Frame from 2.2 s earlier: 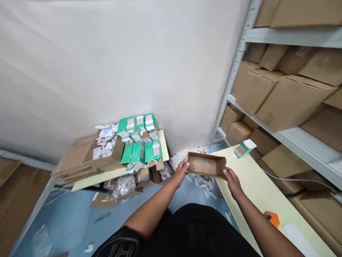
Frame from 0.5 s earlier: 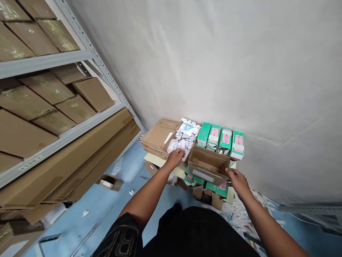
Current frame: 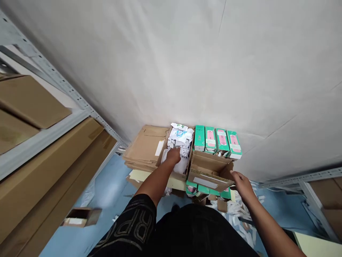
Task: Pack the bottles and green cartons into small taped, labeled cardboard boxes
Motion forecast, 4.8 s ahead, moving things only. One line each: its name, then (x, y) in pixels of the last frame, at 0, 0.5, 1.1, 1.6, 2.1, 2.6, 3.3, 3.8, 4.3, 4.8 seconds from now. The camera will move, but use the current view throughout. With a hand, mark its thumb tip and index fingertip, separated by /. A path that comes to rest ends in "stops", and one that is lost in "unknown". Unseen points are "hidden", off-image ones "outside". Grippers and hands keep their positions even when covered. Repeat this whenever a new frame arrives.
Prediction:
small brown cardboard box: (211, 172) (209, 171) (211, 172) (216, 173) (293, 223) outside outside outside outside outside
small crumpled white paper wad: hidden (188, 149) (207, 171) (211, 174) (264, 209) outside outside outside stops
left hand: (182, 158)/(181, 151) (191, 154)/(193, 143) (193, 161)/(190, 154) (200, 162)/(202, 158) (266, 198)/(260, 188) outside/(341, 245) outside outside outside outside
right hand: (231, 171)/(227, 173) (230, 170)/(226, 173) (231, 173)/(226, 174) (238, 179)/(232, 183) (310, 233)/(294, 232) outside outside outside outside outside

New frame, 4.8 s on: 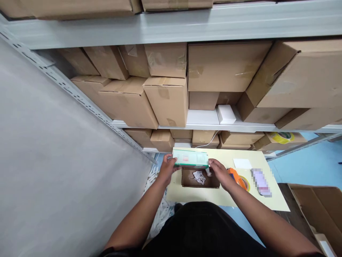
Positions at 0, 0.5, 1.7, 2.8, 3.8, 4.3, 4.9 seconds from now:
small brown cardboard box: (200, 178) (200, 178) (198, 175) (192, 190) outside outside outside
green and white carton: (190, 158) (198, 170) (199, 176) (189, 184) outside outside outside
left hand: (176, 156)/(172, 156) (184, 170)/(184, 170) (183, 176)/(184, 176) (182, 212)/(179, 203) unknown
right hand: (210, 161)/(208, 163) (215, 173)/(216, 175) (216, 178)/(218, 180) (204, 176)/(199, 172) outside outside outside

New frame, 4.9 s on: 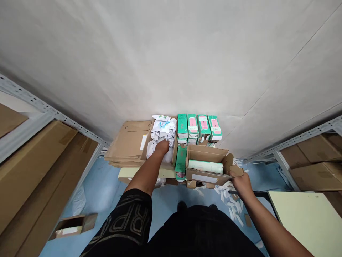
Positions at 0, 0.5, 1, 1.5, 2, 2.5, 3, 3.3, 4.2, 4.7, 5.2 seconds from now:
small brown cardboard box: (208, 166) (204, 166) (199, 169) (203, 173) (201, 172) (198, 172) (202, 173) (213, 176) outside outside outside
green and white carton: (206, 166) (203, 168) (199, 169) (207, 173) (206, 172) (202, 172) (206, 174) (216, 178) outside outside outside
long crumpled white paper piece: hidden hidden (175, 137) (202, 173) (197, 169) (194, 169) (199, 170) (209, 173) outside outside outside
clump of white paper scraps: hidden hidden hidden (179, 157) (184, 158) (169, 147) (161, 140) hidden hidden hidden hidden
left hand: (167, 146)/(168, 145) (163, 142)/(164, 140) (165, 146)/(168, 143) (193, 179)/(199, 175) (181, 165)/(179, 153) (165, 147)/(159, 141) (157, 146)/(149, 139) (177, 158)/(177, 155) (338, 235)/(330, 225) outside outside
right hand: (229, 172)/(229, 171) (226, 172)/(225, 171) (222, 173)/(221, 172) (222, 176)/(221, 175) (223, 176)/(221, 176) (219, 175)/(219, 174) (225, 179)/(224, 179) (237, 186)/(236, 184) outside outside outside

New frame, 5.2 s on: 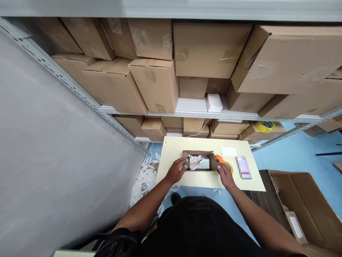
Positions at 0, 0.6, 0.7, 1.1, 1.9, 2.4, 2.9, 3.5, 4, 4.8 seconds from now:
orange and blue tape dispenser: (223, 164) (223, 164) (223, 164) (223, 164) (221, 164) (226, 158) (201, 155) (197, 156) (196, 159) (199, 158)
left hand: (186, 166)/(186, 160) (187, 160)/(186, 156) (187, 158)/(187, 150) (187, 166)/(191, 160) (188, 164)/(192, 159) (188, 162)/(192, 159) (188, 159)/(190, 159) (188, 154)/(188, 156) (184, 157)/(184, 157) (181, 161)/(179, 153)
right hand: (218, 166)/(215, 163) (208, 165)/(210, 163) (208, 164)/(211, 162) (207, 163)/(212, 161) (219, 170)/(221, 169) (231, 161)/(231, 163) (202, 152)/(208, 157) (198, 153)/(204, 158) (196, 154)/(203, 158) (199, 154)/(206, 158)

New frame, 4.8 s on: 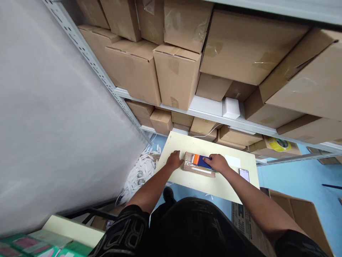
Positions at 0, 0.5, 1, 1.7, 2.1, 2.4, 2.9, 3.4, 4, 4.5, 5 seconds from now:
small brown cardboard box: (199, 166) (201, 166) (203, 165) (204, 164) (203, 164) (203, 164) (202, 163) (202, 162) (203, 161) (206, 161) (213, 163)
orange and blue tape dispenser: (202, 161) (203, 161) (225, 167) (228, 173) (230, 180) (227, 185) (227, 173) (228, 174) (227, 173) (228, 180) (234, 193)
left hand: (182, 159)/(182, 152) (189, 173)/(193, 153) stops
right hand: (203, 157)/(209, 163) (203, 157)/(209, 162) (225, 162)/(231, 170) (222, 166)/(229, 172) (228, 170)/(229, 178) (226, 175)/(229, 185) (223, 175)/(224, 176) (212, 174)/(211, 170) (222, 173)/(225, 175) (231, 187)/(228, 186) (236, 196)/(236, 201)

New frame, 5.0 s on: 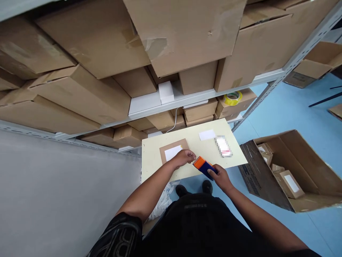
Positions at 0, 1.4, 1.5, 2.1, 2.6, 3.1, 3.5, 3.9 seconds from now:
orange and blue tape dispenser: (205, 168) (201, 178) (200, 178) (199, 181) (199, 175) (194, 158) (200, 171) (197, 172)
left hand: (197, 159)/(195, 159) (187, 147)/(190, 145) (187, 147)/(190, 144) (162, 162)/(172, 147) (164, 173)/(170, 154) (183, 170)/(174, 155) (184, 168)/(174, 154) (186, 166)/(177, 155)
right hand: (208, 169)/(212, 172) (203, 169)/(199, 176) (202, 169)/(198, 176) (201, 171)/(197, 178) (202, 167)/(198, 172) (196, 150)/(193, 156) (203, 163)/(197, 169) (201, 165)/(193, 169)

